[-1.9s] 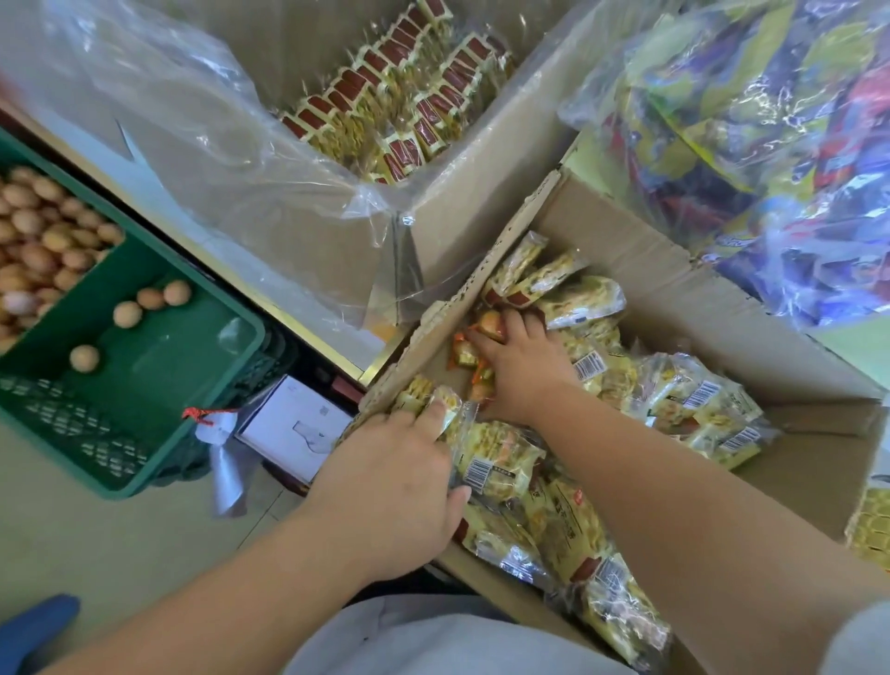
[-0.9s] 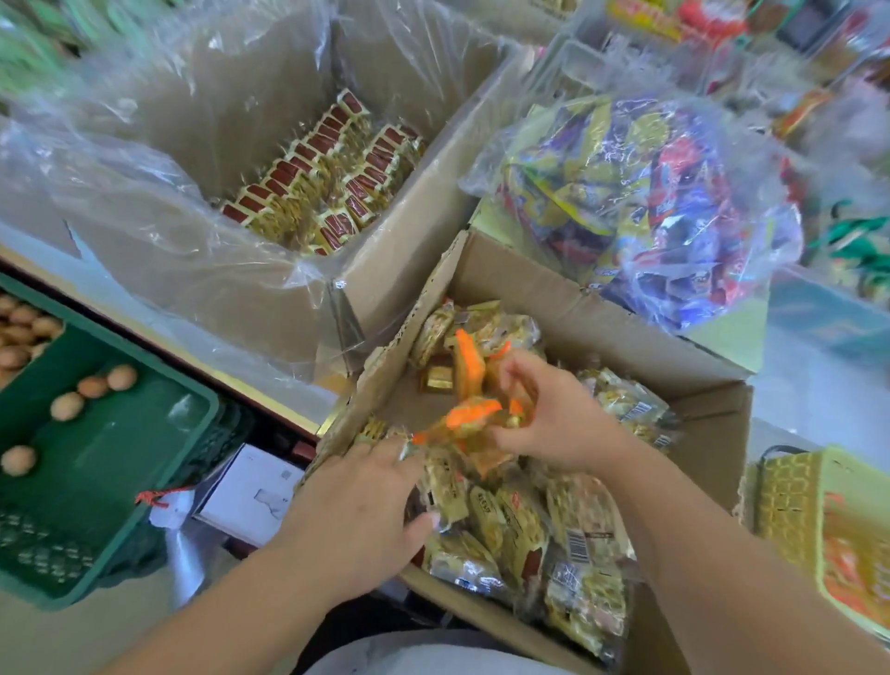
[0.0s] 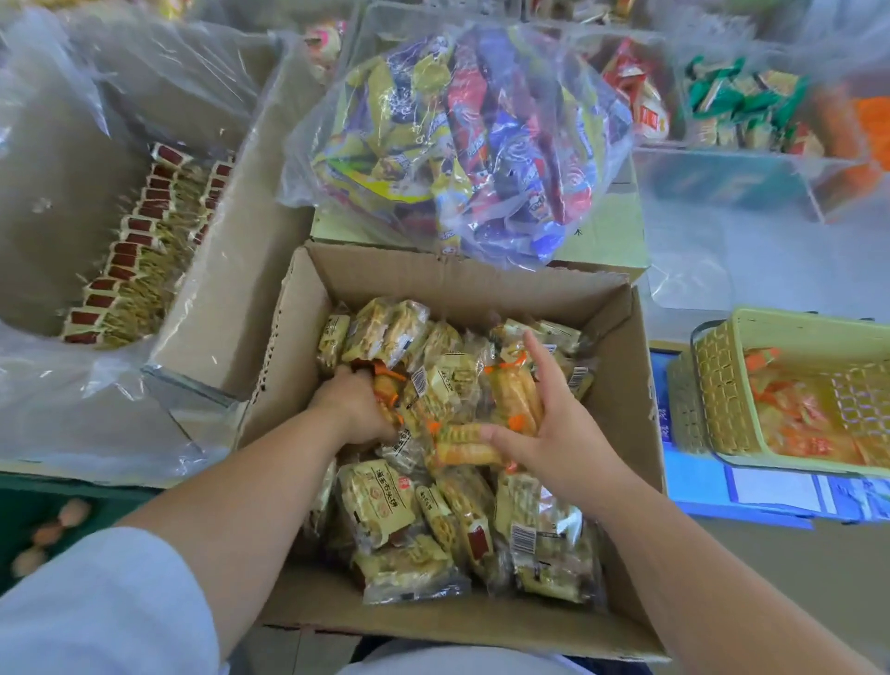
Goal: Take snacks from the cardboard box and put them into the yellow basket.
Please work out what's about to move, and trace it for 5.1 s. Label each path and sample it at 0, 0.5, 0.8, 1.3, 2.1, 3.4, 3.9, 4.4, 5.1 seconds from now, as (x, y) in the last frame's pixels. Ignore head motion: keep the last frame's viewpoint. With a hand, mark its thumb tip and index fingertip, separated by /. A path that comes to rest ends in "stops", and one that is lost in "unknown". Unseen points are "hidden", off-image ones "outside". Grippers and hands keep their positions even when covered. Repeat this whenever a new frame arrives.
bunch of orange-edged snack packets: (494, 420) (534, 417) (673, 403) outside (887, 411) hidden hidden hidden hidden
bunch of orange-edged snack packets: (387, 390) (398, 400) (483, 374) (881, 398) (830, 404) hidden hidden hidden hidden
bunch of orange-edged snack packets: hidden hidden hidden hidden hidden hidden hidden (361, 343) (391, 342)
handful of pale yellow cracker packets: (375, 334) (375, 334) (375, 334) hidden hidden (402, 324) (390, 343) (404, 456) (398, 470)
left hand: (396, 441)/(366, 386) (396, 456)/(380, 393) (511, 445)/(466, 376) (887, 468)/(838, 418) (811, 434)/(784, 351) (428, 349)/(378, 314) (392, 371)/(369, 335) (422, 508)/(393, 404) (396, 376)/(389, 315)
right hand: (477, 429)/(527, 324) (526, 423)/(552, 353) (687, 409)/(693, 340) outside outside/(867, 432) (552, 438)/(574, 440) (542, 396)/(549, 380) (396, 338)/(392, 308) (453, 411)/(457, 386)

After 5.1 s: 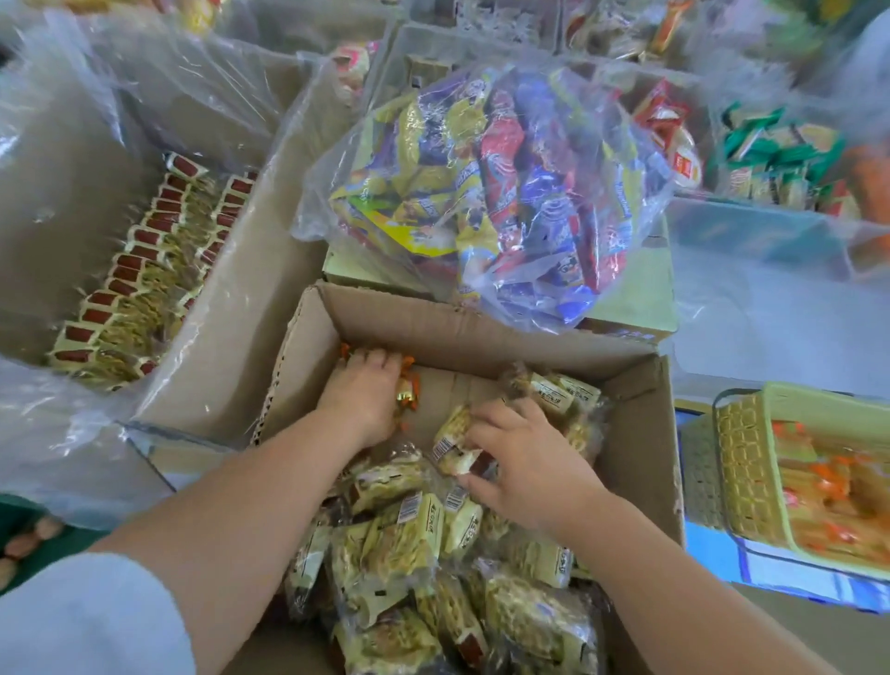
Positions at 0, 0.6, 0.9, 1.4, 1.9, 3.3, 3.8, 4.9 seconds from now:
bunch of orange-edged snack packets: (396, 383) (398, 416) (395, 409) (584, 489) outside (818, 502) stops
single orange-edged snack packet: hidden hidden hidden hidden hidden hidden (424, 459) (594, 532)
pale yellow cracker packet: hidden hidden hidden hidden hidden (349, 446) (363, 431) hidden
left hand: (399, 420)/(397, 353) (391, 436)/(398, 374) (396, 440)/(388, 384) (636, 512)/(570, 408) outside (448, 461)/(450, 410) (368, 453)/(353, 408) (535, 653)/(565, 521)
right hand: (459, 475)/(464, 443) (470, 491)/(467, 439) (473, 503)/(471, 442) (639, 546)/(616, 427) outside (557, 537)/(552, 491) (437, 455)/(433, 451) (615, 518)/(606, 531)

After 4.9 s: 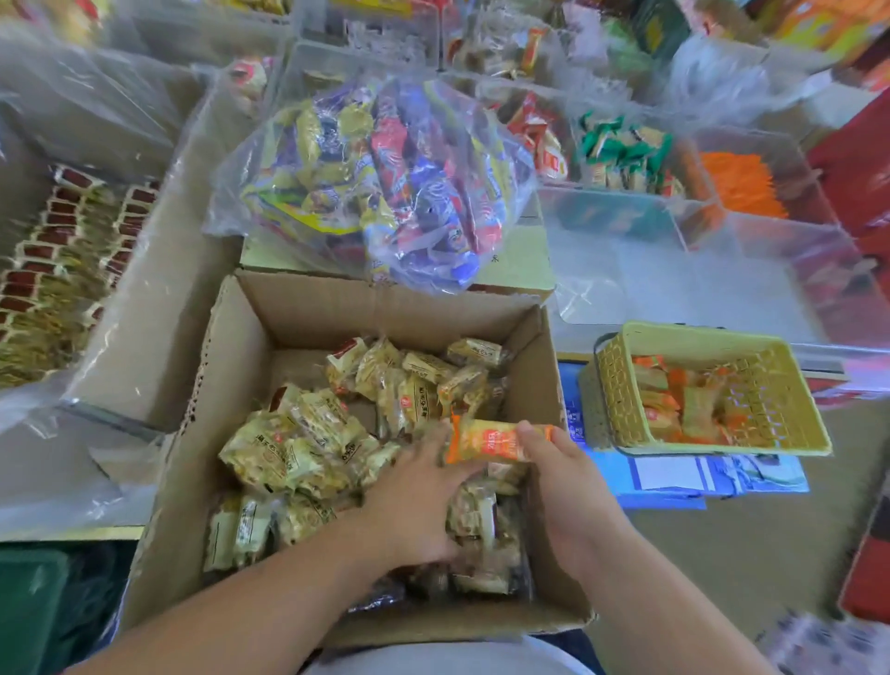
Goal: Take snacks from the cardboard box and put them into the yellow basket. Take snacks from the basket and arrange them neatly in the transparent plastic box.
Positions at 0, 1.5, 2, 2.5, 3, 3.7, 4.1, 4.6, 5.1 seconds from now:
single orange-edged snack packet: (498, 441) (636, 375) (625, 380) (644, 374) stops
pale yellow cracker packet: hidden hidden hidden hidden (391, 514) (465, 485) (601, 437) (713, 385) (723, 321)
pale yellow cracker packet: hidden hidden hidden (285, 523) (282, 551) (290, 511) (535, 441) (722, 380) (684, 350)
pale yellow cracker packet: hidden hidden hidden hidden hidden hidden (516, 484) (711, 403) (663, 362)
left hand: (468, 557)/(483, 451) (512, 534)/(467, 462) (489, 516)/(461, 465) (294, 536)/(264, 544) (282, 566)/(269, 541) (299, 519)/(268, 496) (532, 434)/(493, 404) (757, 391)/(695, 364) (698, 353)/(653, 325)
right hand: (515, 431)/(510, 443) (693, 364)/(683, 369) (654, 366)/(662, 343) (443, 532)/(426, 497) (394, 556)/(373, 486) (477, 485)/(475, 402) (629, 430)/(597, 388) (735, 360)/(733, 346) (748, 301)/(724, 313)

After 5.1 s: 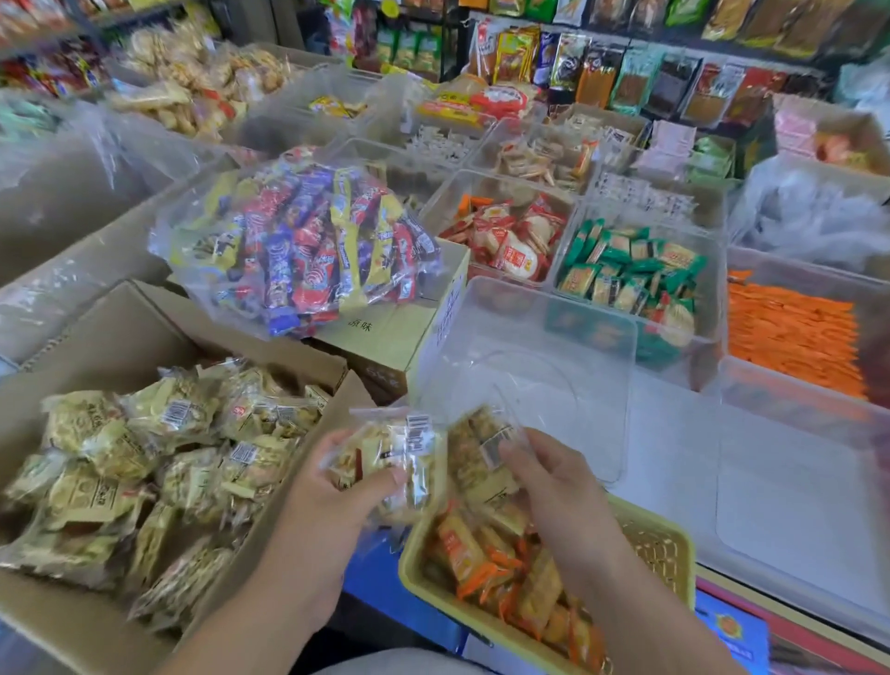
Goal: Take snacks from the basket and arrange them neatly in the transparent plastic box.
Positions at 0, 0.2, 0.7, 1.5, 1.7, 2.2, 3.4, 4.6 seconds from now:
pale yellow cracker packet: (484, 457) (504, 371) (450, 423) (455, 414) (456, 411) (461, 403) stops
pale yellow cracker packet: (396, 466) (353, 412) (355, 401) (450, 434) (469, 442) (493, 397) (468, 403) hidden
pale yellow cracker packet: (350, 466) (312, 413) (314, 401) (419, 428) (418, 425) (384, 429) (411, 416) (496, 370)
left hand: (409, 476)/(374, 425) (362, 418)/(324, 384) (353, 406)/(330, 378) (449, 455)/(438, 396) (450, 479)/(434, 394) (396, 421)/(386, 395) (423, 459)/(409, 395) (491, 382)/(473, 339)
right hand: (499, 439)/(480, 446) (515, 373)/(501, 354) (454, 417)/(453, 412) (459, 404)/(439, 429) (485, 427)/(465, 411) (514, 399)/(511, 378) (476, 384)/(465, 381) (503, 378)/(497, 360)

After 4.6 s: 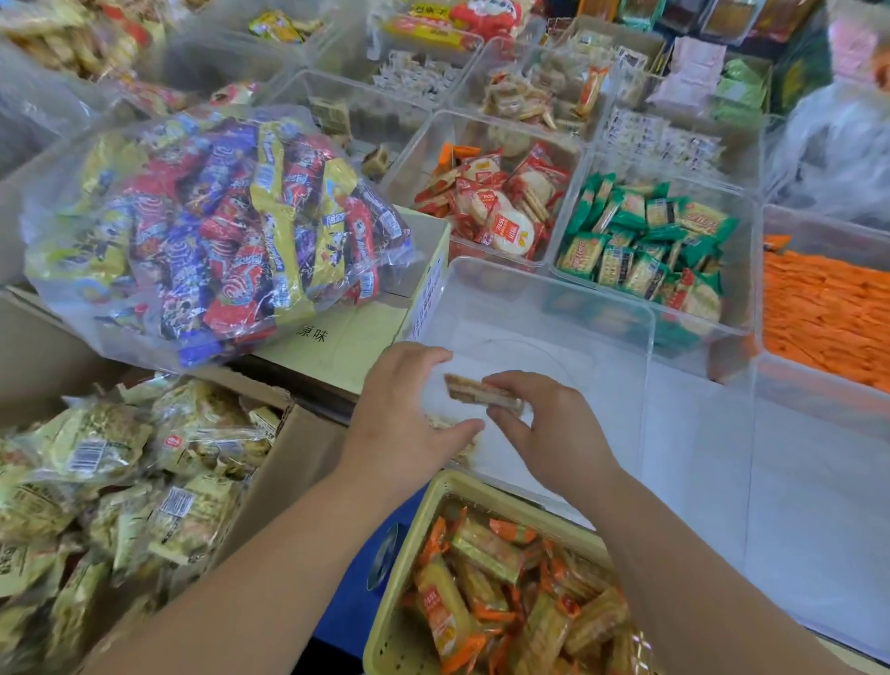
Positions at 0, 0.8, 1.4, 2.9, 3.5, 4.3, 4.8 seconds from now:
pale yellow cracker packet: (483, 394) (493, 428) (508, 436) hidden hidden hidden hidden
pale yellow cracker packet: hidden hidden hidden (52, 625) outside (124, 652) (493, 507)
pale yellow cracker packet: hidden hidden hidden outside outside (107, 639) (327, 553)
pale yellow cracker packet: hidden hidden hidden hidden hidden (70, 564) (308, 482)
transparent plastic box: (535, 369) (589, 383) (616, 394) stops
left hand: (476, 419)/(452, 361) (496, 431)/(450, 399) (410, 531)/(400, 482) outside outside (104, 671)/(56, 579) (303, 594)/(295, 507)
right hand: (492, 406)/(484, 381) (499, 431)/(493, 409) (498, 442)/(511, 410) (2, 667)/(36, 598) outside outside/(126, 586) (519, 497)/(510, 474)

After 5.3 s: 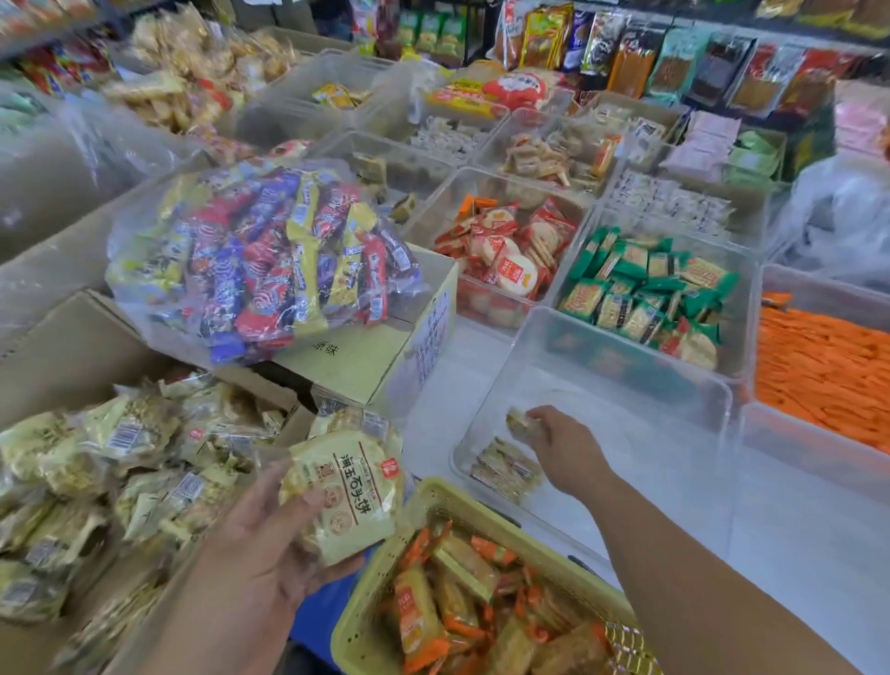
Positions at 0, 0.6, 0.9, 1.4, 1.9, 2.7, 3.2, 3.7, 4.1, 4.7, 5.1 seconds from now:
pale yellow cracker packet: (524, 426) (520, 434) (518, 438) (515, 445) (515, 445) (515, 445) (515, 445) hidden hidden hidden hidden
pale yellow cracker packet: (345, 494) (412, 475) (513, 452) (515, 430) (522, 428) (522, 428) (522, 428) hidden hidden hidden hidden
pale yellow cracker packet: (355, 426) (356, 441) (431, 463) (408, 459) (480, 451) (532, 410) (524, 413) hidden hidden hidden hidden
pale yellow cracker packet: hidden hidden hidden hidden hidden hidden hidden hidden (36, 620) (55, 601) (49, 609)
left hand: (326, 499)/(329, 449) (394, 480)/(414, 466) (416, 434)/(447, 453) (395, 450)/(394, 449) (448, 484)/(483, 435) (500, 473)/(460, 411) (471, 466)/(447, 410) (133, 526)/(131, 474) (31, 510)/(17, 453) (20, 523)/(70, 445) (1, 540)/(66, 444)
right hand: (535, 429)/(529, 415) (495, 495)/(457, 424) (547, 450)/(525, 428) (524, 419)/(533, 437) (534, 433)/(529, 393) (551, 419)/(545, 412) (543, 405)/(544, 404) (401, 425)/(421, 394) (59, 598)/(129, 540) (115, 654)/(96, 595) (83, 635)/(102, 568)

